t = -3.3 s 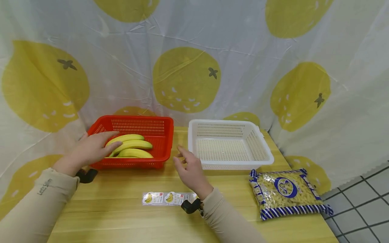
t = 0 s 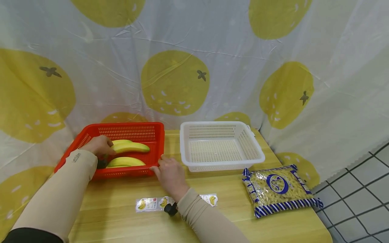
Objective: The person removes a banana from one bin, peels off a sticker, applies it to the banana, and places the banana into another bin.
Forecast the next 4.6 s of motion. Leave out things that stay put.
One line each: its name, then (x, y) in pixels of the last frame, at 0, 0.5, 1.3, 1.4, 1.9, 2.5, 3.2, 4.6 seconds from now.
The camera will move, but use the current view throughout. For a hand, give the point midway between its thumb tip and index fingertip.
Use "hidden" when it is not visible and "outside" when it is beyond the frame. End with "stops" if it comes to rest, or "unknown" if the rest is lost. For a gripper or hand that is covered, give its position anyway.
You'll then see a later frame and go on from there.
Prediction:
yellow banana: (129, 146) (128, 144) (125, 142) (124, 142) (127, 136) (153, 148) (172, 180) (172, 190)
left hand: (110, 152) (111, 147) (105, 144) (104, 145) (105, 138) (130, 154) (151, 188) (152, 198)
right hand: (149, 167) (149, 166) (149, 165) (149, 164) (152, 162) (176, 159) (188, 184) (189, 195)

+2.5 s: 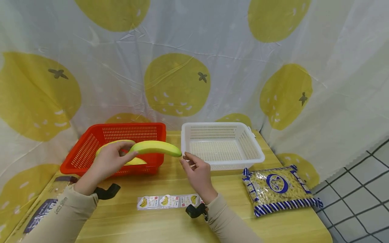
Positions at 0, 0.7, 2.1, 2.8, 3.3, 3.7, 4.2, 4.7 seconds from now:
yellow banana: (155, 146) (173, 178) (173, 188) stops
white strip of banana stickers: (176, 201) (176, 201) (176, 201) (176, 201) (162, 211) (161, 211) (163, 213) (163, 214)
single banana label sticker: (148, 202) (148, 202) (148, 202) (148, 202) (148, 213) (148, 214) stops
left hand: (133, 152) (152, 186) (154, 196) stops
right hand: (177, 158) (189, 183) (190, 194) (188, 189) (161, 212) (161, 215) (163, 214) (166, 214)

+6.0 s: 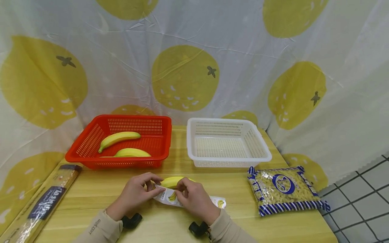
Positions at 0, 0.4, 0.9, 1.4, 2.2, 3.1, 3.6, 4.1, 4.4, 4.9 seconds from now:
white strip of banana stickers: (174, 198) (212, 199) (213, 197) (213, 197) (213, 196) (212, 192) stops
single banana label sticker: (159, 193) (166, 190) (172, 176) hidden hidden hidden (177, 183) stops
left hand: (159, 187) (162, 190) (165, 187) (167, 191) (167, 191) stops

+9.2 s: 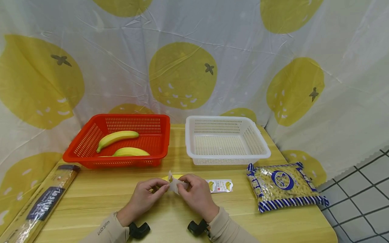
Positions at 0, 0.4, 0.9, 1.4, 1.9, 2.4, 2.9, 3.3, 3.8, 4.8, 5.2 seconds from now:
white strip of banana stickers: (216, 186) (216, 185) (216, 182) (216, 182) (216, 182) (216, 181) (216, 181) (217, 181) (217, 180) stops
right hand: (173, 184) (172, 185) (174, 184) (176, 183) (176, 183) (177, 184) (178, 183) (179, 183) (180, 183) (183, 181) (184, 181)

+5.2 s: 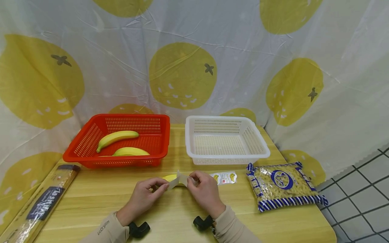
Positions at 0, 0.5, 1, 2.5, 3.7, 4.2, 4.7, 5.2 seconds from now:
white strip of banana stickers: (219, 178) (220, 178) (221, 178) (226, 170) (219, 171) stops
right hand: (184, 180) (185, 180) (187, 179) (200, 174) (194, 175) (180, 179) (178, 181) (178, 184)

